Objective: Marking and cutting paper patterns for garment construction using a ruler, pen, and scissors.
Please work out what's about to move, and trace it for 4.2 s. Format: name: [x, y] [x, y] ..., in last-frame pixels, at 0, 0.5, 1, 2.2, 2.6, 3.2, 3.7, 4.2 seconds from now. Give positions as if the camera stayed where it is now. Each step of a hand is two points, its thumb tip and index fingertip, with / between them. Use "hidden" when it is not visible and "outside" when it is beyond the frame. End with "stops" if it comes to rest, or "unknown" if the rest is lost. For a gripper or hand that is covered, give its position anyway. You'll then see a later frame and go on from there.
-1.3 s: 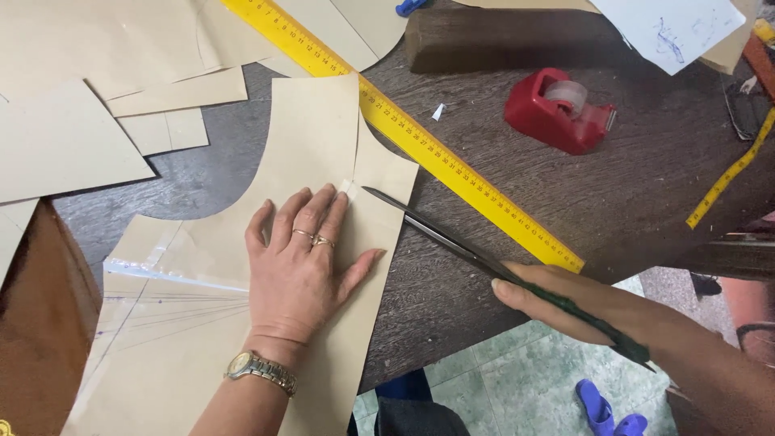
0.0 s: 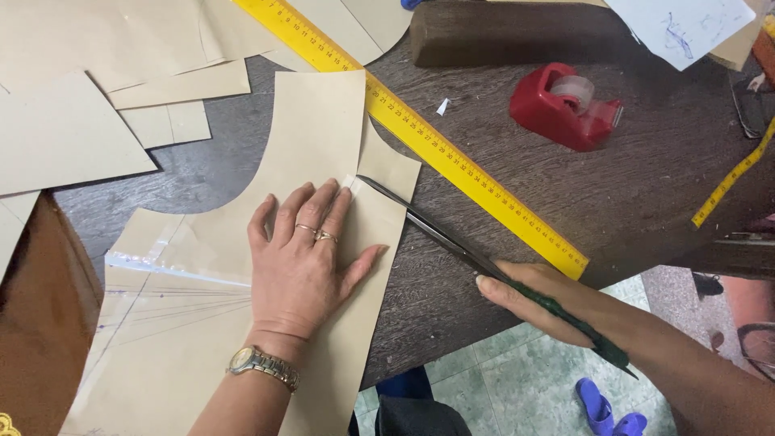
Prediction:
large green-handled scissors: [494, 270] [495, 272] [535, 265] [580, 225] [548, 249] [523, 291] [499, 288] [487, 286]
beige paper bodice pattern: [246, 281] [248, 280] [247, 290] [271, 348] [287, 300] [275, 319] [263, 324] [263, 322]
left hand: [381, 243]/[346, 192] [383, 242]/[348, 191] [409, 278]/[346, 196] [242, 253]/[310, 216] [319, 181]/[349, 127] [379, 198]/[377, 199] [336, 259]/[342, 247] [347, 263]/[344, 251]
right hand: [476, 282]/[502, 308] [475, 286]/[502, 312] [562, 257]/[535, 290] [582, 227]/[571, 268] [552, 251]/[546, 290] [542, 299]/[544, 342] [522, 285]/[517, 335] [508, 280]/[496, 329]

